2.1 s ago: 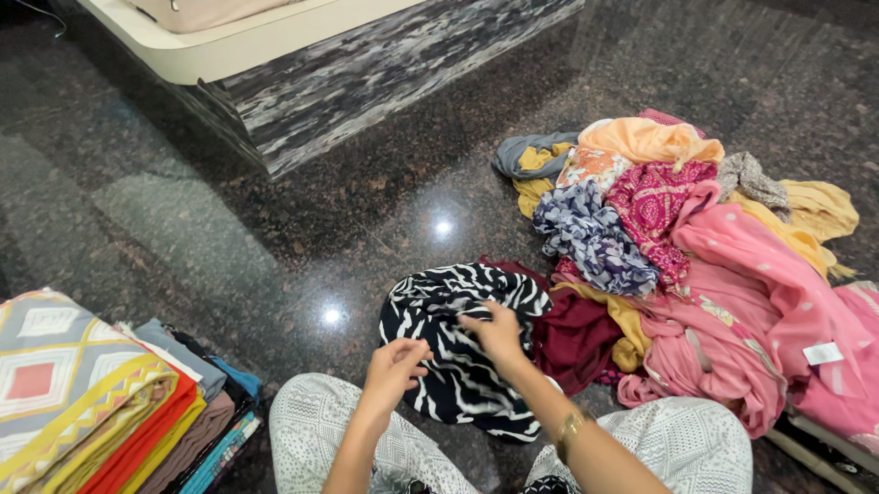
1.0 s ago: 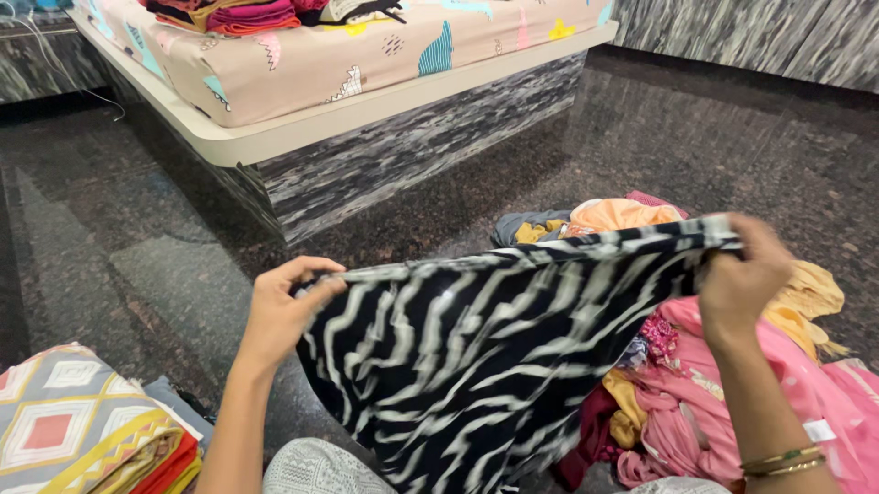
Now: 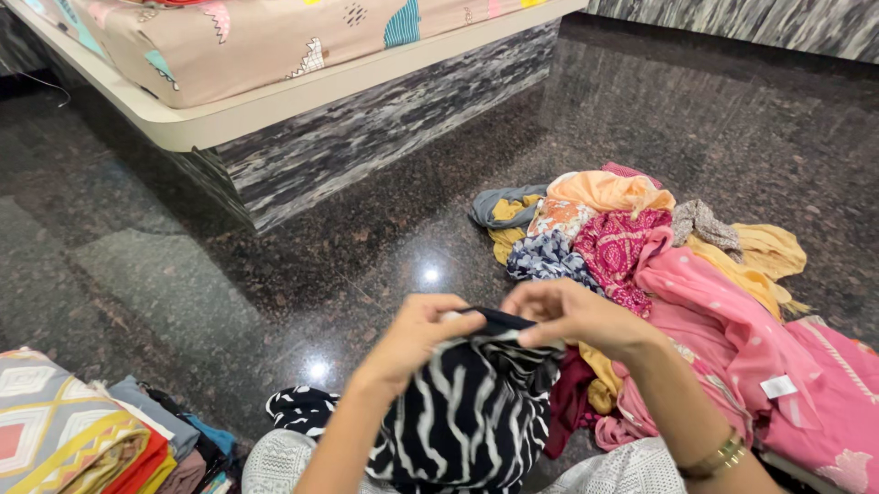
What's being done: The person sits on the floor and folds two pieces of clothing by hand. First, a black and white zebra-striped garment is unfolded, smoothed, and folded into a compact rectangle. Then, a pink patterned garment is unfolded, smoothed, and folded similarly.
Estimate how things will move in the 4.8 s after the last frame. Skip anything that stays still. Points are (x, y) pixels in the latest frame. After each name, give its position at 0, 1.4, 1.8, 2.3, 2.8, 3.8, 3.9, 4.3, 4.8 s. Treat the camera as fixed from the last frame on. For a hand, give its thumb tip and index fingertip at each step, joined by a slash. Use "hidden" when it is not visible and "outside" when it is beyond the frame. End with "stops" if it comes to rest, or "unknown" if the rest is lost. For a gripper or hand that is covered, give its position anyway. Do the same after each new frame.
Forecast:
black and white zebra-striped garment: (464, 405) (480, 409) (459, 439) (514, 395) (493, 418) (509, 374) (489, 389) (498, 388) (510, 377)
left hand: (482, 319)/(484, 323) (406, 359)/(404, 365) (496, 344)/(491, 349) (376, 331)/(370, 342) (428, 295)/(431, 304) (287, 267)/(300, 284) (408, 265)/(405, 275) (470, 315)/(469, 290) (335, 277)/(333, 282)
right hand: (524, 347)/(512, 330) (716, 284)/(702, 279) (496, 359)/(487, 358) (721, 262)/(711, 271) (588, 296)/(602, 308) (626, 285)/(627, 284) (584, 278)/(589, 279) (549, 280)/(542, 265) (618, 306)/(607, 299)

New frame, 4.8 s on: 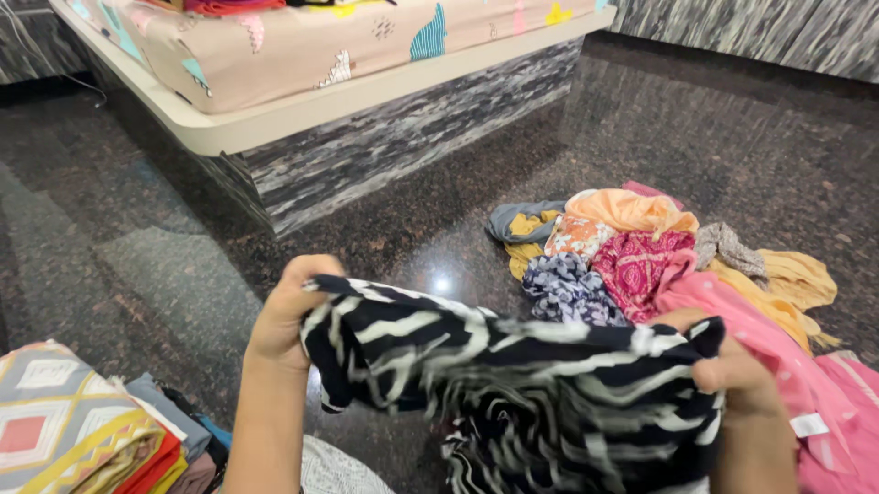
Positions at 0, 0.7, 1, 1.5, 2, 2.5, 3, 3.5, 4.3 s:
black and white zebra-striped garment: (529, 391) (502, 382) (526, 380) (567, 367) (486, 436) (494, 475) (499, 475) (497, 485) (502, 486)
left hand: (358, 284)/(356, 289) (456, 310)/(452, 300) (429, 302)/(422, 295) (500, 246)/(506, 245) (502, 315)/(496, 298) (510, 383)/(514, 366) (502, 380)/(504, 367) (517, 394)/(524, 383) (527, 413)/(535, 396)
right hand: (640, 324)/(628, 316) (562, 289)/(559, 283) (611, 285)/(608, 277) (685, 263)/(695, 275) (505, 391)/(499, 381) (542, 390)/(533, 368) (558, 388)/(560, 383) (513, 396)/(512, 395) (540, 403)/(541, 389)

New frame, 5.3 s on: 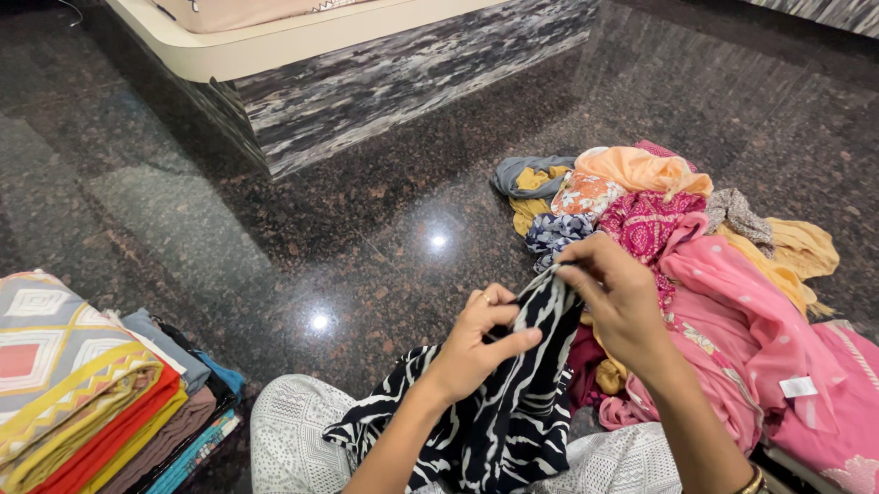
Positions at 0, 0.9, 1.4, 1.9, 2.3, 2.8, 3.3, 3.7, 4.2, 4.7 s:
black and white zebra-striped garment: (501, 405) (514, 385) (519, 385) (516, 395) (503, 392) (493, 398) (499, 427) (525, 395) (535, 377) (534, 376)
left hand: (535, 340)/(517, 340) (472, 351)/(464, 344) (482, 333)/(478, 329) (486, 371)/(483, 377) (451, 335)/(443, 339) (443, 326)/(442, 328) (519, 349)/(514, 349) (511, 351)/(498, 331) (470, 349)/(471, 334) (461, 325)/(465, 314)
right hand: (561, 272)/(565, 262) (653, 251)/(654, 246) (641, 251)/(642, 246) (656, 251)/(658, 249) (660, 289)/(660, 280) (685, 353)/(671, 346) (525, 362)/(515, 327) (578, 297)/(573, 282) (605, 268)/(599, 256) (604, 271)/(596, 258)

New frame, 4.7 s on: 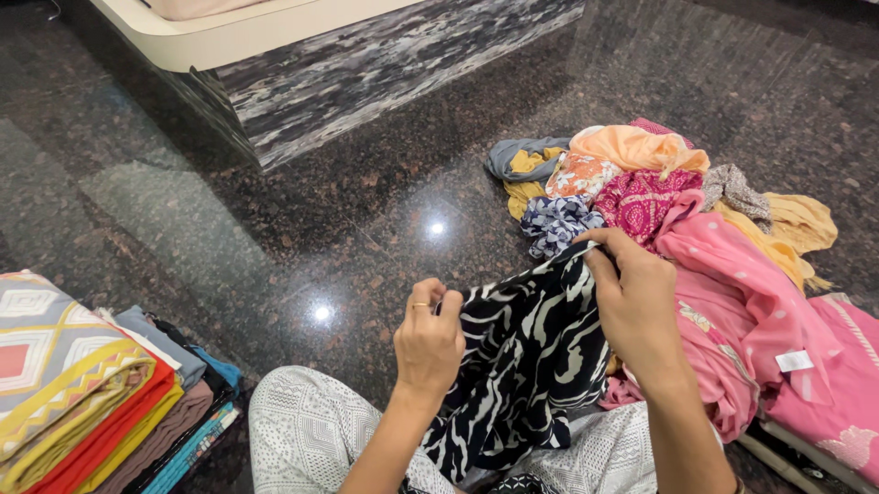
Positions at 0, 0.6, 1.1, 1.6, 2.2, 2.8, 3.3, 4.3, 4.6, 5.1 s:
black and white zebra-striped garment: (522, 360) (525, 368) (535, 366) (533, 365) (510, 360) (500, 344) (500, 376) (533, 350) (505, 250) (487, 100)
left hand: (448, 311)/(452, 300) (467, 348)/(475, 342) (514, 376)/(501, 368) (506, 366)/(490, 367) (424, 302)/(414, 301) (400, 260)/(397, 230) (496, 293)/(495, 291) (410, 351)/(411, 326) (357, 128)/(342, 85) outside
right hand: (589, 251)/(581, 238) (586, 254)/(581, 240) (586, 250)/(580, 239) (598, 253)/(593, 241) (622, 262)/(621, 248) (625, 283)/(614, 274) (535, 318)/(530, 272) (649, 247)/(651, 236) (643, 149)/(646, 142) outside

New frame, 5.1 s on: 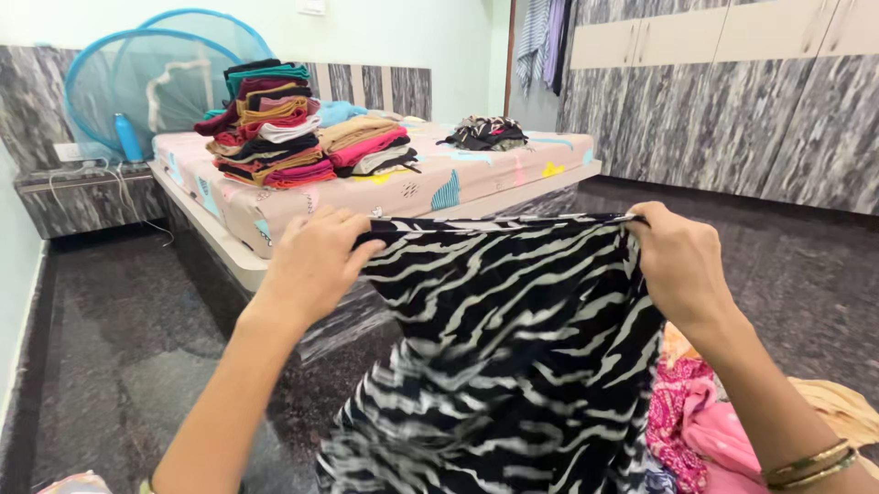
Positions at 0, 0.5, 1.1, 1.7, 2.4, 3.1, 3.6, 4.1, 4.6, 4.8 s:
black and white zebra-striped garment: (508, 350) (513, 369) (494, 470) outside outside outside outside outside (482, 256) (477, 267)
left hand: (380, 245)/(365, 232) (358, 266)/(347, 251) (384, 335)/(385, 326) outside outside outside outside (361, 441)/(359, 419) (335, 155)/(332, 134) (335, 154)/(334, 136)
right hand: (626, 221)/(629, 212) (641, 241)/(645, 230) (575, 376)/(577, 369) outside outside outside outside (597, 429)/(589, 417) (649, 157)/(652, 154) (648, 155)/(629, 159)

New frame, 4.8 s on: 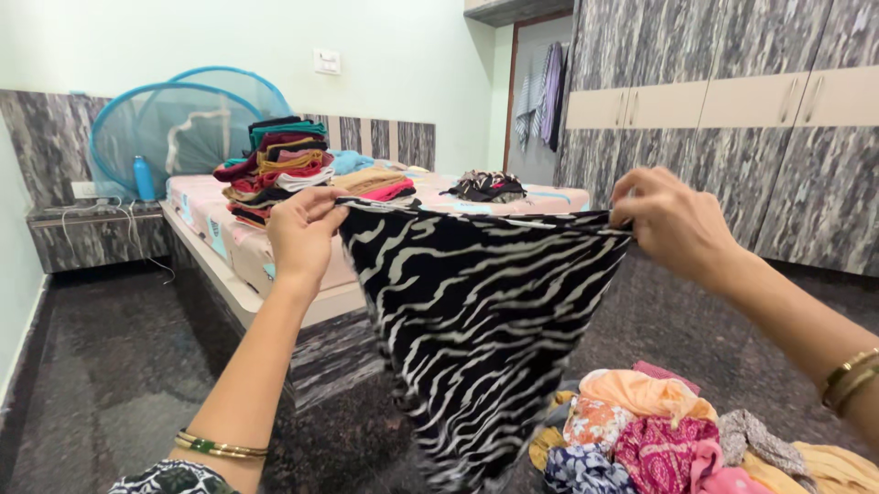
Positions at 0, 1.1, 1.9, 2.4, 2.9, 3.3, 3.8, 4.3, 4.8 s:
black and white zebra-striped garment: (478, 322) (481, 373) (502, 462) (536, 372) (534, 367) (565, 373) (580, 400) (605, 414) (500, 440)
left hand: (345, 212)/(345, 195) (339, 231)/(342, 221) (483, 346)/(486, 345) (501, 217)/(510, 211) (509, 282)/(468, 244) (542, 442)/(548, 396) (543, 454)/(533, 417) outside (310, 487)/(317, 467)
right hand: (640, 220)/(622, 223) (652, 288)/(652, 277) (530, 353)/(545, 364) (528, 231)/(552, 192) (497, 206)/(551, 192) (528, 182)/(561, 171) (578, 209)/(613, 203) (611, 196)/(625, 204) (629, 326)/(641, 342)

